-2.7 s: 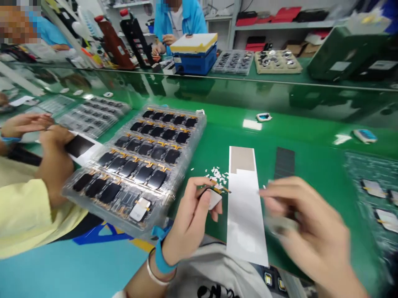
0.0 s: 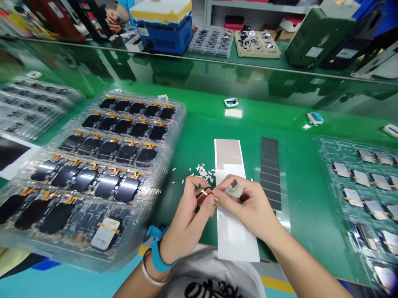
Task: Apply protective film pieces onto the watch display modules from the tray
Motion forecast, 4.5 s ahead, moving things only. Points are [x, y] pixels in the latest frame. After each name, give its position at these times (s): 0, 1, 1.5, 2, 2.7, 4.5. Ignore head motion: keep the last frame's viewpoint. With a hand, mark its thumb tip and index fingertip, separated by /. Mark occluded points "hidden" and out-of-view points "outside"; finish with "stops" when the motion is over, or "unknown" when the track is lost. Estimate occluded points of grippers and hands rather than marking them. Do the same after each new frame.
black tweezers with taped grip: [234, 188] [258, 155] [288, 161] [292, 205] [290, 205] [313, 196]
watch display module: [207, 196] [235, 198] [229, 191] [221, 193] [220, 194] hidden
watch display module: [57, 217] [57, 217] [57, 217] [57, 217] [57, 217] [129, 227]
small beige film piece: hidden hidden [236, 169] [225, 190] [224, 190] hidden
left hand: [211, 194]/[208, 193] [239, 202]/[244, 198] [234, 193]/[236, 195] [218, 184]/[223, 186] [218, 185]/[222, 187] [112, 230]/[125, 220]
right hand: [213, 192]/[218, 200] [232, 158]/[235, 160] [253, 165]/[260, 164] [254, 192]/[264, 195] [250, 194]/[263, 198] [263, 192]/[252, 198]

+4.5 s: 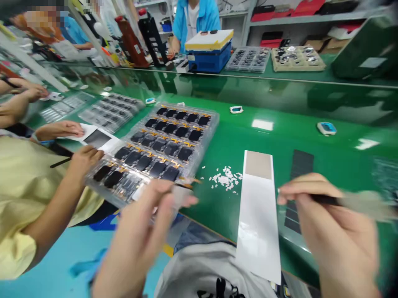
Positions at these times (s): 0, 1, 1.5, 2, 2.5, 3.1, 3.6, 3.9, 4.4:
black tweezers with taped grip: [342, 202] [254, 222] [262, 192] [279, 186] [275, 183] [273, 191] [326, 171] [315, 175] [316, 175]
watch display module: [180, 195] [235, 188] [240, 204] [236, 191] [235, 186] [235, 188] [257, 200] [268, 200] [267, 201]
left hand: [171, 193]/[178, 190] [244, 188]/[247, 189] [250, 211]/[250, 213] [241, 195]/[241, 195] [239, 189]/[238, 190] [239, 189]/[237, 189] [258, 203]/[262, 204] [270, 205]/[275, 205] [269, 205]/[273, 204]
right hand: [290, 194]/[279, 197] [253, 192]/[247, 185] [251, 183]/[248, 186] [242, 183]/[246, 191] [241, 184]/[244, 195] [241, 186]/[243, 193] [297, 163]/[283, 175] [286, 169]/[292, 174] [289, 169]/[294, 174]

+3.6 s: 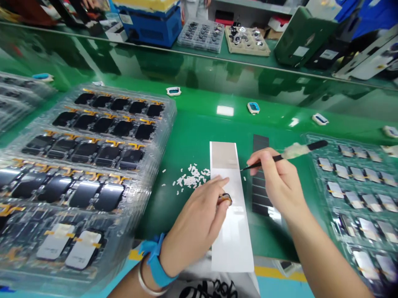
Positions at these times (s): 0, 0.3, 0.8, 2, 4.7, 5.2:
black tweezers with taped grip: [283, 156] [272, 158] [273, 158] [288, 198] [282, 189] [248, 216]
watch display module: [225, 199] [234, 194] [234, 194] [215, 194] hidden [16, 241]
watch display module: outside outside outside outside [131, 228] [209, 191]
small beige film piece: hidden hidden [235, 165] [218, 190] hidden [22, 230]
left hand: [226, 201]/[231, 200] [238, 198]/[242, 195] [236, 197]/[240, 193] [224, 194]/[221, 192] [109, 250]/[122, 231] [217, 188]/[221, 189]
right hand: [259, 151]/[247, 165] [249, 157]/[254, 159] [251, 156]/[255, 159] [260, 190]/[271, 191] [267, 186]/[265, 186] [225, 188]/[224, 185]

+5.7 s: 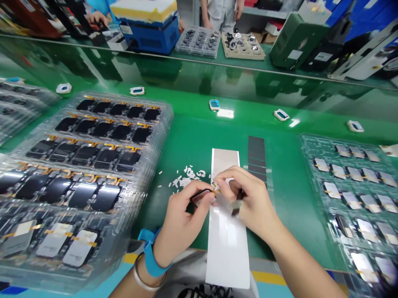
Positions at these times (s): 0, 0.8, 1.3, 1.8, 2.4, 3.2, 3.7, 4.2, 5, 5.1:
black tweezers with taped grip: [238, 203] [220, 216] [220, 182] [242, 179] [242, 192] [264, 158] [264, 159] [266, 162] [232, 222] [234, 225]
watch display module: [202, 197] [196, 191] [227, 235] [201, 197] [202, 195] [220, 203] [220, 202] [218, 202] [201, 195] [201, 199]
left hand: [212, 194]/[215, 197] [203, 187]/[207, 189] [230, 237]/[232, 248] [203, 197]/[204, 197] [204, 193]/[202, 192] [223, 205]/[226, 204] [223, 204]/[225, 203] [221, 200]/[222, 202] [206, 190]/[207, 190] [207, 192]/[210, 192]
right hand: [218, 182]/[215, 186] [210, 190]/[202, 184] [206, 182]/[202, 186] [207, 188]/[211, 194] [207, 190]/[209, 195] [242, 160]/[250, 161] [242, 160]/[249, 162] [251, 161]/[256, 165] [220, 206]/[213, 207] [221, 206]/[217, 207]

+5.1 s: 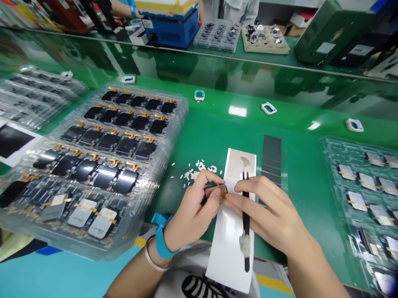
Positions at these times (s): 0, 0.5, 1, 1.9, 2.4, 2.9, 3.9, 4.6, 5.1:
black tweezers with taped grip: [246, 222] [267, 201] [270, 201] [267, 203] [291, 197] [301, 202] [292, 213] stops
watch display module: [215, 192] [217, 194] [217, 192] [216, 191] [217, 191] [224, 195] [221, 199] stops
small beige film piece: [246, 161] hidden hidden hidden [236, 164] [237, 195] [227, 195] stops
left hand: [219, 187]/[221, 187] [222, 193]/[225, 190] [221, 191]/[224, 189] [224, 192]/[223, 186] [224, 191]/[220, 185] [227, 194]/[226, 185] [221, 192]/[224, 194] stops
right hand: [233, 202]/[229, 202] [232, 193]/[232, 201] [228, 194]/[227, 200] [225, 190]/[230, 197] [246, 179]/[253, 176] [269, 196]/[283, 199] [254, 200]/[270, 205] stops

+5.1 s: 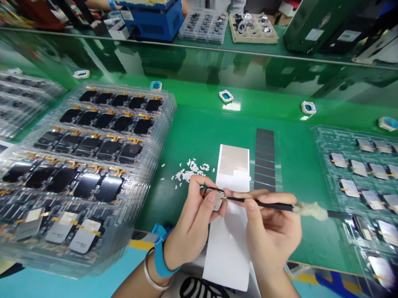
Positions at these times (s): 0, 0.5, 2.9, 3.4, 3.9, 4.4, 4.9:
black tweezers with taped grip: [285, 207] [282, 205] hidden [271, 217] [234, 215] [221, 160] [243, 161]
watch display module: [213, 199] [212, 199] [3, 222] [3, 222] hidden hidden hidden
watch display module: hidden hidden outside [213, 191] [213, 186] [247, 231] [220, 196]
small beige film piece: [218, 195] [217, 196] hidden outside hidden hidden hidden
left hand: [212, 190]/[215, 195] [211, 192]/[212, 196] outside [224, 202]/[225, 201] [223, 183]/[225, 185] [246, 229]/[250, 239] [224, 197]/[225, 196]

